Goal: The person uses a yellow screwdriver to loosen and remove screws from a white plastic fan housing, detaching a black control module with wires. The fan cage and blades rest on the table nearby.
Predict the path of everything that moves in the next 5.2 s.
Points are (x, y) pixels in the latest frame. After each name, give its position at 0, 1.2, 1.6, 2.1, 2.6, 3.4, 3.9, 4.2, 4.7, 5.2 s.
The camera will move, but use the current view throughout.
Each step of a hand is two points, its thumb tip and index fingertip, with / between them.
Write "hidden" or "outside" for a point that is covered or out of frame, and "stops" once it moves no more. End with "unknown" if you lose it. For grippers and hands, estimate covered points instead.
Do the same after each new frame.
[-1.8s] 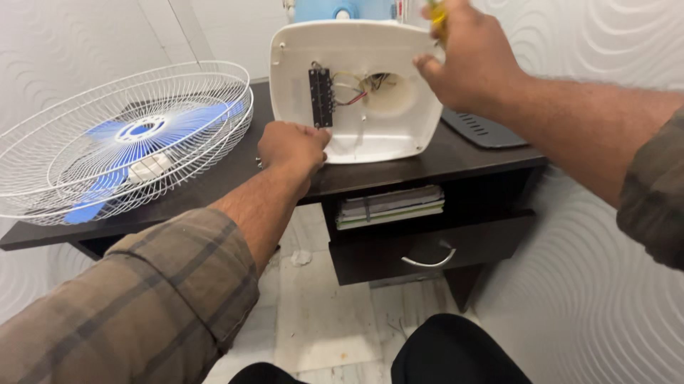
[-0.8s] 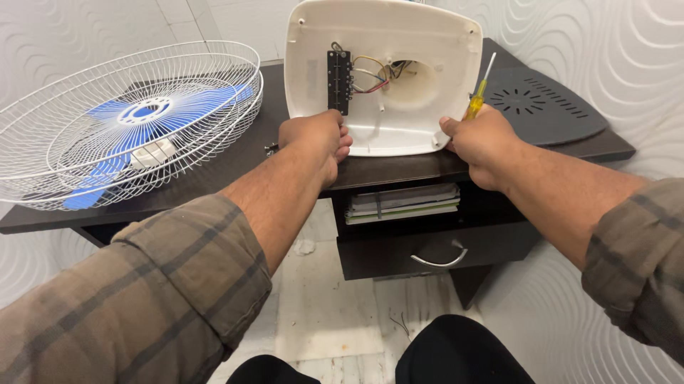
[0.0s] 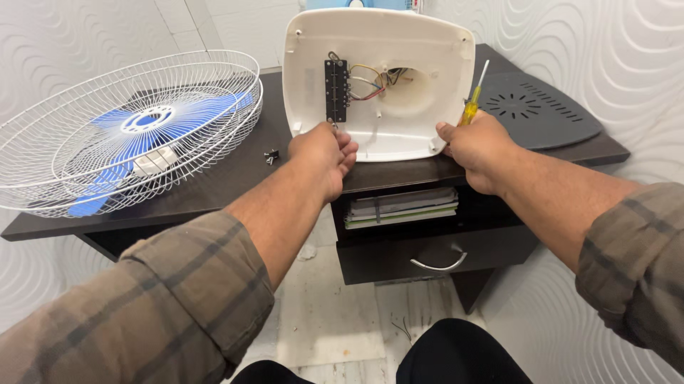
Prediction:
yellow screwdriver: (471, 107) (470, 104) (475, 105) (491, 106) (379, 146) (365, 166) (361, 170) (356, 172) (354, 168) (353, 165)
left hand: (333, 129)/(339, 134) (334, 126)/(334, 135) (339, 131)/(342, 138) (311, 162)/(301, 138) (318, 164)/(313, 138) (321, 166)/(312, 140) (354, 191)/(323, 177) (363, 218)/(333, 190) (359, 211)/(335, 186) (355, 207)/(341, 174)
right hand: (440, 125)/(437, 119) (437, 124)/(434, 118) (438, 122)/(436, 117) (447, 125)/(458, 124) (396, 157)/(386, 157) (365, 161)/(354, 174) (358, 163)/(349, 178) (354, 165)/(344, 189) (360, 158)/(346, 170) (352, 152)/(346, 169)

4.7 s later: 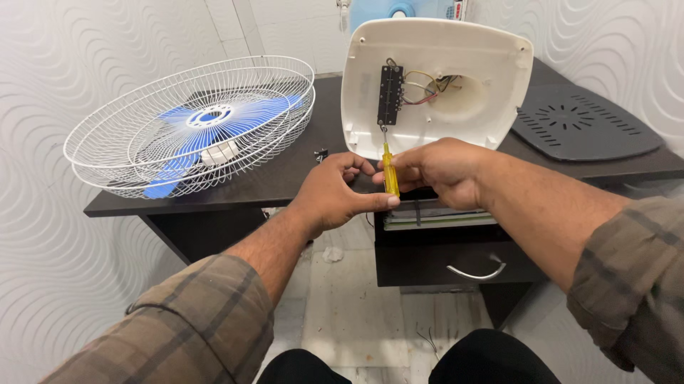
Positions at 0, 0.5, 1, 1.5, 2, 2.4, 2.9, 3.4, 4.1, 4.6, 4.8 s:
yellow screwdriver: (389, 167) (388, 165) (387, 164) (385, 165) (388, 165) (390, 165) (391, 161) (389, 158) (389, 159) (382, 153) (383, 148)
left hand: (394, 207)/(371, 183) (391, 203)/(376, 173) (392, 205)/(376, 169) (389, 202)/(375, 170) (391, 200)/(377, 171) (397, 202)/(378, 180) (402, 190)/(392, 166) (402, 175)/(393, 169) (385, 161)/(389, 178) (378, 163)/(380, 170) (385, 160)/(382, 172)
right hand: (396, 158)/(382, 168) (389, 152)/(381, 168) (383, 155)/(385, 167) (389, 155)/(382, 169) (387, 153)/(380, 165) (389, 155)/(385, 166) (391, 151)/(389, 164) (385, 146)/(388, 162) (383, 144)/(380, 161) (386, 150)/(378, 160) (381, 153)/(383, 161)

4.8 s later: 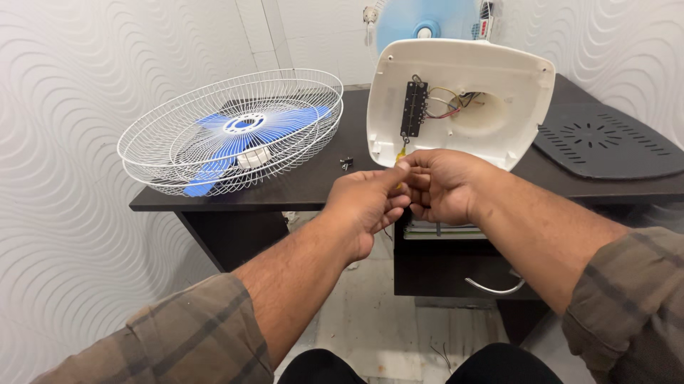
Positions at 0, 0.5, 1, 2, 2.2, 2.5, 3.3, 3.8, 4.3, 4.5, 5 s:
yellow screwdriver: (402, 157) (404, 166) (400, 165) (401, 162) (402, 163) (398, 162) (404, 155) (404, 154) (402, 164) (407, 159) (411, 169)

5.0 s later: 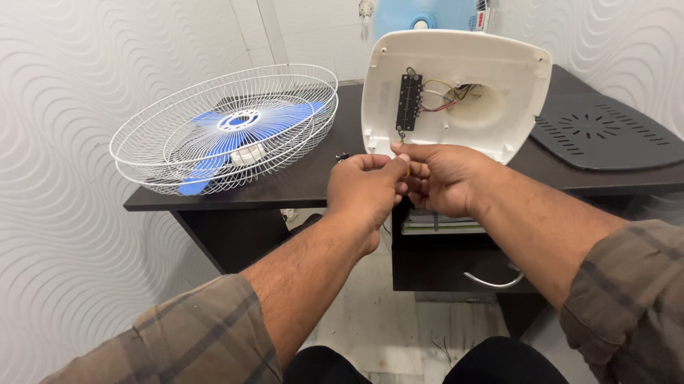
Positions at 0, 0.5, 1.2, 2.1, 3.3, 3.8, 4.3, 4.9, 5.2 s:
yellow screwdriver: (406, 163) (408, 167) (406, 160) (406, 163) (401, 160) (403, 162) (438, 147) (454, 163) (456, 164)
left hand: (407, 160)/(396, 164) (406, 171)/(400, 172) (419, 171)/(397, 168) (414, 172)/(394, 169) (411, 168)/(390, 165) (416, 163)/(400, 171) (403, 169)/(397, 179) (390, 139)/(387, 146) (386, 135)/(382, 138)
right hand: (395, 143)/(397, 160) (399, 156)/(398, 167) (397, 155)/(399, 167) (396, 156)/(397, 168) (397, 149)/(402, 166) (400, 149)/(404, 163) (432, 155)/(432, 163) (445, 187)/(447, 166) (443, 187)/(447, 166)

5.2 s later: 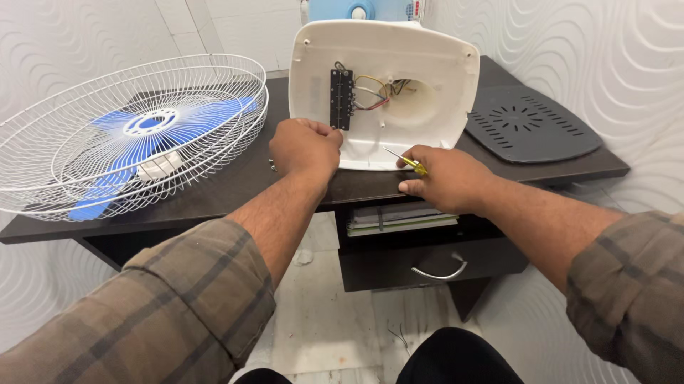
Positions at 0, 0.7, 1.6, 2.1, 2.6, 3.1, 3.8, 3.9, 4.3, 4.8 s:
yellow screwdriver: (413, 164) (411, 164) (411, 164) (448, 84) (429, 27) (433, 28) (441, 75) (417, 109) (358, 175) (357, 179)
left hand: (338, 136)/(333, 140) (335, 137)/(333, 140) (338, 126)/(340, 135) (334, 137)/(330, 136) (330, 135)/(326, 148) (331, 129)/(333, 136) (309, 162)/(282, 142) (312, 163)/(290, 141) (334, 179)/(324, 175) (353, 231)/(336, 161)
right hand: (401, 190)/(404, 166) (400, 190)/(403, 166) (400, 190)/(402, 165) (423, 80)/(453, 79) (444, 57)/(443, 49) (447, 58)/(443, 50) (431, 95)/(443, 76) (403, 129)/(425, 117) (354, 178)/(347, 172) (349, 171)/(347, 183)

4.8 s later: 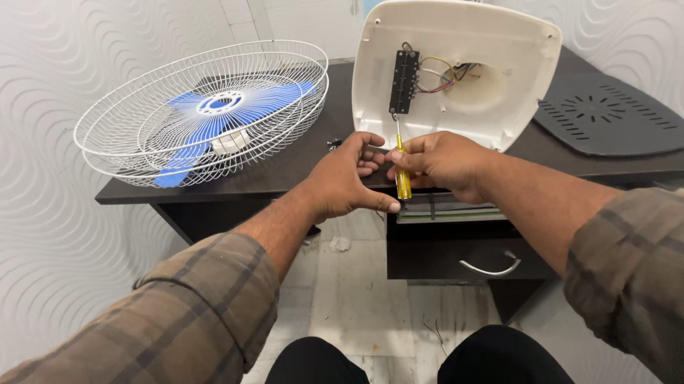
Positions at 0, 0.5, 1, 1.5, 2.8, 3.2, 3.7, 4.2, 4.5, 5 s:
left hand: (396, 211)/(381, 144) (398, 208)/(386, 146) (399, 201)/(387, 148) (402, 199)/(390, 149) (406, 195)/(390, 150) (410, 162)/(385, 170) (398, 154)/(407, 162) (405, 172)/(386, 162) (404, 171)/(386, 162) (400, 150)/(403, 155)
right hand: (393, 155)/(390, 167) (398, 153)/(389, 164) (403, 150)/(389, 163) (402, 147)/(387, 160) (404, 143)/(389, 157) (404, 145)/(394, 156) (391, 143)/(384, 158) (402, 143)/(383, 151) (399, 140)/(382, 150) (397, 135)/(388, 151)

